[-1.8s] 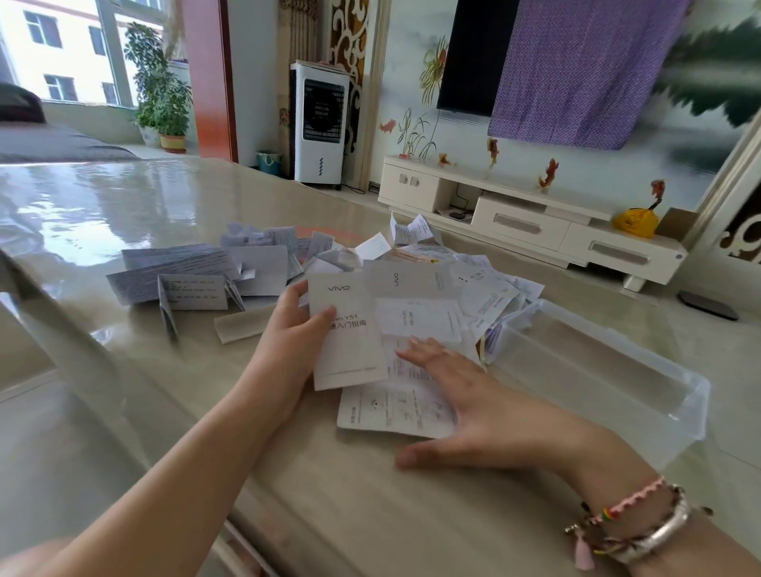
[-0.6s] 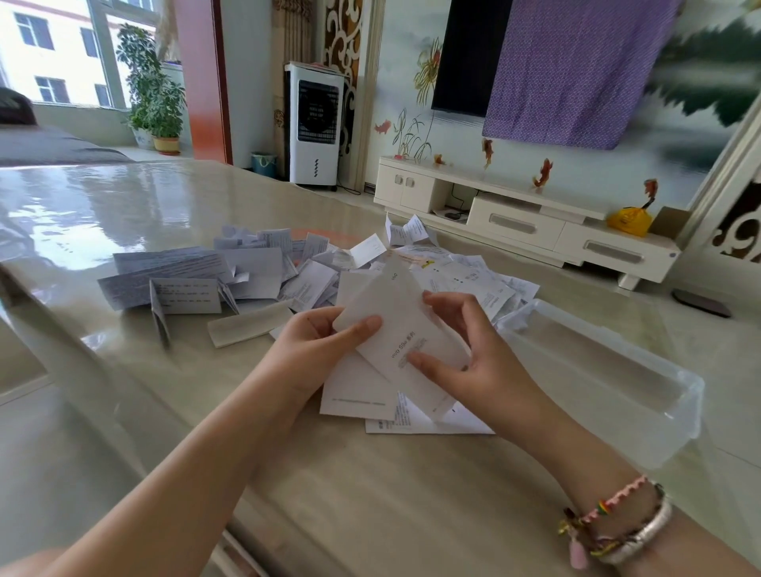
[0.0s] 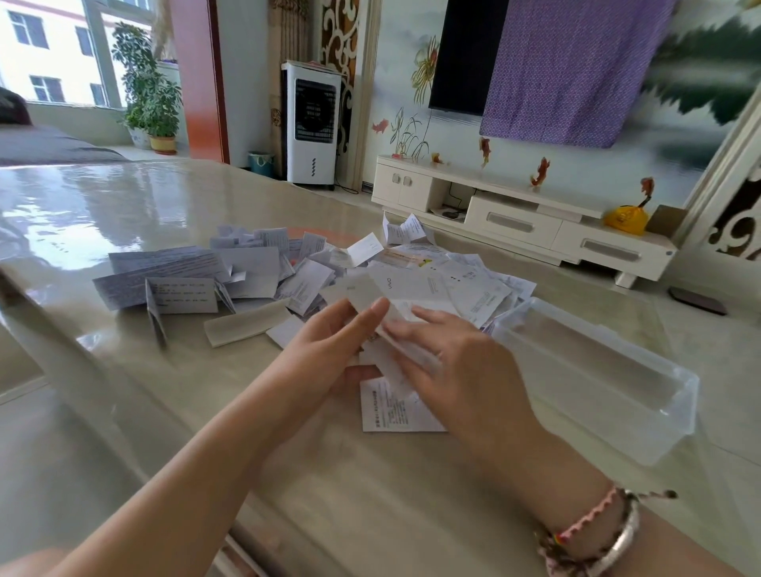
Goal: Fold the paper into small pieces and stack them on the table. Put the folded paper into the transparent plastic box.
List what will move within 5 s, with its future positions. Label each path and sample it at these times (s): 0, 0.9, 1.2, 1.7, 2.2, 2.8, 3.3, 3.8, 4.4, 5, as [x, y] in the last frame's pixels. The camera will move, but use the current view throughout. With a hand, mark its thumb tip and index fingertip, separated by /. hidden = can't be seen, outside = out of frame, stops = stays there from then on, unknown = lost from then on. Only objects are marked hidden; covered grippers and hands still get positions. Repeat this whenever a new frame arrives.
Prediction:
white vivo booklet stack: [363, 312] [323, 325] [308, 326] [374, 384] [369, 353] [367, 374] [360, 326] [379, 313] [579, 245] [595, 298]
accordion-fold vivo leaflet: [408, 303] [405, 344] [423, 326] [398, 314] [425, 302] [385, 313] hidden hidden hidden hidden
white vivo guide sheet with diagrams: [467, 293] [467, 293] [467, 293] [467, 293] [467, 293] [467, 293] [467, 293] [467, 293] [467, 293] [513, 282]
left hand: [384, 307]/[399, 315] [320, 302]/[338, 292] [315, 308]/[320, 289] [389, 322]/[395, 327] [388, 324]/[384, 309] [369, 319]/[370, 304] [357, 314]/[332, 273] [371, 293]/[340, 259] [460, 279]/[464, 264] [437, 314]/[459, 308]
right hand: [391, 346]/[384, 313] [404, 428]/[391, 363] [434, 338]/[428, 352] [402, 337]/[392, 323] [438, 319]/[438, 311] [427, 327]/[438, 327] [369, 376]/[375, 358] [404, 323]/[399, 329] [590, 265]/[581, 258] [614, 312]/[605, 316]

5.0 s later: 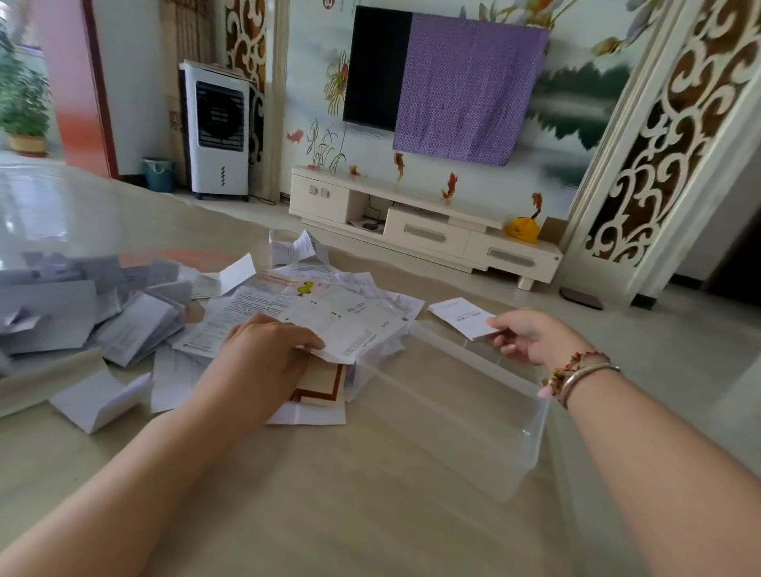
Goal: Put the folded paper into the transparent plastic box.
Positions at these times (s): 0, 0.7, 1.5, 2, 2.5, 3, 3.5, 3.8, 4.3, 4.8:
white vivo booklet stack: [465, 318] [455, 322] [423, 335] [423, 335] [423, 335] hidden hidden hidden hidden hidden
white vivo guide sheet with diagrams: [342, 321] [316, 318] [273, 322] [307, 317] [434, 275] [444, 313] [445, 324] stops
cream paper with red border: [320, 381] [320, 381] [320, 381] [320, 381] [311, 357] [305, 356] [255, 403] [253, 420] [258, 430] [257, 437]
left hand: [300, 348]/[327, 339] [291, 320]/[309, 308] [324, 338]/[274, 231] [299, 319]/[295, 302] [330, 374]/[314, 320] [324, 375]/[308, 334] [250, 411]/[272, 381] [239, 420]/[268, 389] [259, 482]/[271, 421] [247, 429]/[253, 420]
right hand: [491, 327]/[484, 330] [423, 299]/[414, 303] [348, 320]/[335, 270] [358, 325]/[348, 300] [472, 273]/[453, 278] [468, 328]/[443, 303] [223, 470]/[233, 383] [232, 493]/[247, 415] [242, 500]/[256, 444] [291, 453]/[273, 414]

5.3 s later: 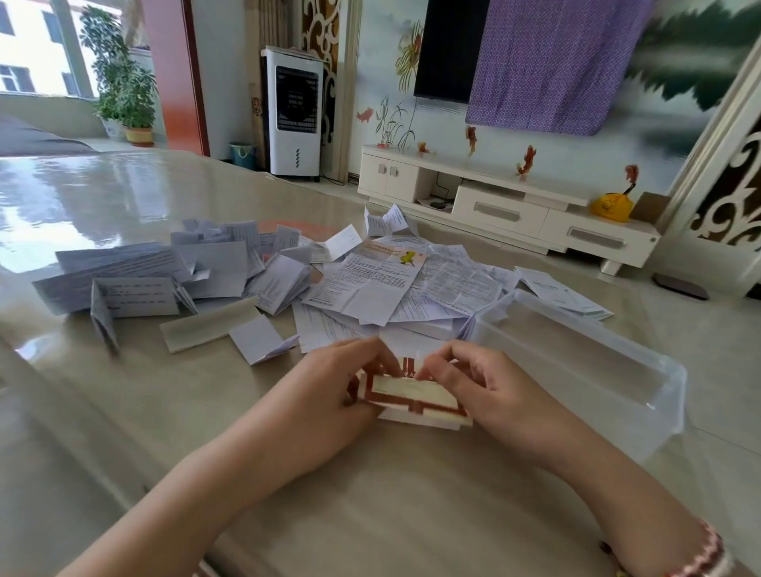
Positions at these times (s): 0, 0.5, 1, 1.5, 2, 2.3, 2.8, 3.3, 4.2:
cream paper with red border: [413, 395] [413, 388] [419, 394] [411, 397] [414, 419] [408, 417] [407, 417] [307, 355] hidden
leaflet with yellow cartoon figure: [370, 281] [370, 281] [370, 281] [370, 281] [370, 281] [370, 281] [370, 281] [370, 281] [383, 322]
left hand: [389, 392]/[405, 377] [402, 379]/[386, 304] [387, 401]/[394, 389] [398, 401]/[404, 364] [385, 403]/[400, 366] [375, 392]/[382, 389] [397, 408]/[379, 381] [277, 337]/[296, 309] [283, 352]/[307, 343]
right hand: [418, 351]/[416, 378] [421, 356]/[446, 378] [428, 374]/[423, 362] [443, 410]/[412, 378] [396, 425]/[397, 421] [389, 413]/[396, 368] [406, 394]/[424, 371] [405, 350]/[403, 338] [385, 365]/[390, 334]

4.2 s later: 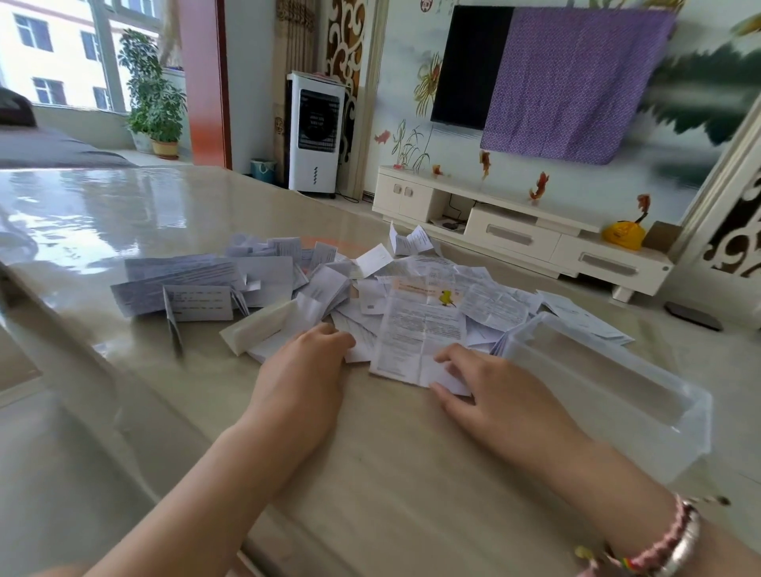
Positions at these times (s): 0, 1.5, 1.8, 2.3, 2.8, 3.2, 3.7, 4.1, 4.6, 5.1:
leaflet with yellow cartoon figure: [419, 338] [430, 378] [426, 391] [427, 397] [430, 397] [429, 397] [430, 378] [431, 388] [425, 395] [421, 393]
left hand: [330, 362]/[351, 355] [414, 366]/[390, 314] [409, 364]/[401, 333] [415, 369]/[403, 355] [422, 381]/[407, 353] [422, 393]/[410, 358] [410, 377]/[414, 384] [410, 372]/[408, 323] [407, 374]/[415, 362] [423, 399]/[428, 373]
right hand: [427, 378]/[430, 349] [461, 358]/[478, 386] [448, 373]/[474, 386] [458, 366]/[478, 380] [457, 369]/[479, 333] [436, 433]/[437, 404] [456, 382]/[466, 395] [457, 377]/[486, 392] [440, 410]/[431, 395] [455, 409]/[433, 393]

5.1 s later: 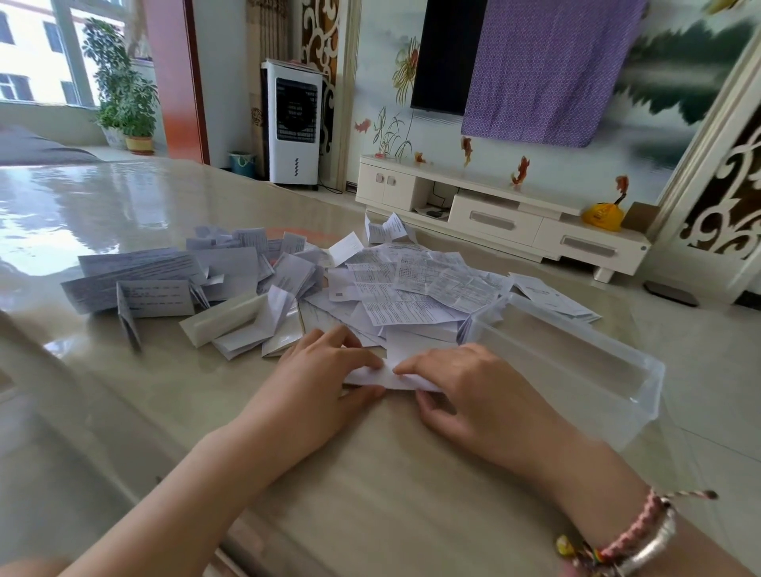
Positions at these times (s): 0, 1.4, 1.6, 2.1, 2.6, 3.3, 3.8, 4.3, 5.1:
leaflet with yellow cartoon figure: [388, 377] [374, 379] [380, 382] [325, 355] hidden hidden hidden hidden [290, 326]
densely printed white sheet: [398, 303] [398, 303] [398, 303] [398, 303] [358, 322] [380, 314] [381, 308] [397, 353] [394, 384]
left hand: [387, 382]/[393, 357] [376, 376]/[362, 341] [377, 379]/[362, 345] [317, 345]/[320, 327] [282, 319]/[298, 293] [348, 327]/[343, 346] [341, 303]/[353, 310] [361, 332]/[332, 368] [362, 351]/[314, 378]
right hand: [417, 391]/[395, 376] [384, 370]/[392, 329] [409, 351]/[396, 336] [383, 323]/[386, 310] [414, 368]/[393, 358] [425, 346]/[403, 342] [427, 337]/[424, 308] [445, 338]/[436, 355] [444, 356]/[473, 380]

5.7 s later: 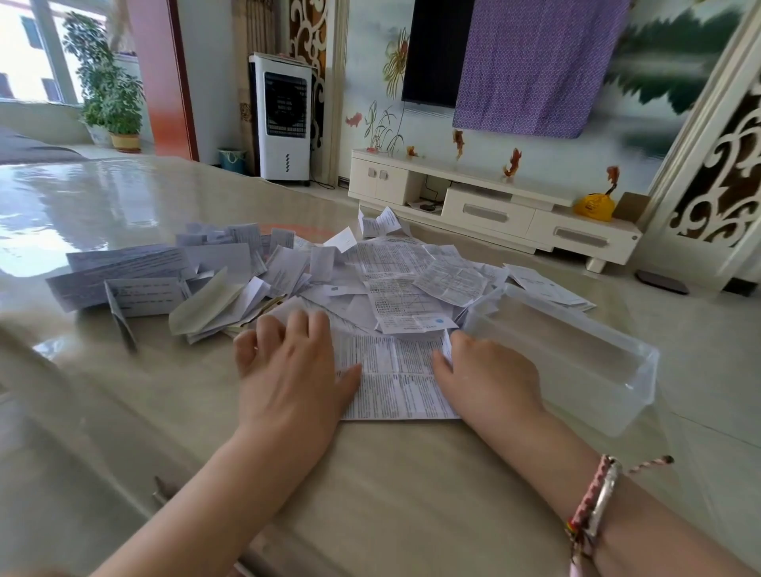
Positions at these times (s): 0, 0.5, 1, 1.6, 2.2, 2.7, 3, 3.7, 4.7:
densely printed white sheet: [392, 376] [403, 376] [390, 370] [393, 375] [397, 365] stops
left hand: [366, 359]/[332, 346] [410, 411]/[390, 362] [413, 400]/[379, 383] [396, 415]/[383, 372] [372, 380]/[383, 379] [368, 339]/[349, 336] [366, 342]/[340, 319] [395, 378]/[378, 366] [331, 395]/[390, 398]
right hand: [435, 336]/[454, 350] [439, 359]/[458, 365] [407, 377]/[416, 371] [398, 425]/[397, 374] [424, 376]/[420, 380] [421, 334]/[450, 343] [416, 342]/[441, 337] [413, 382]/[406, 361] [407, 363]/[412, 363]

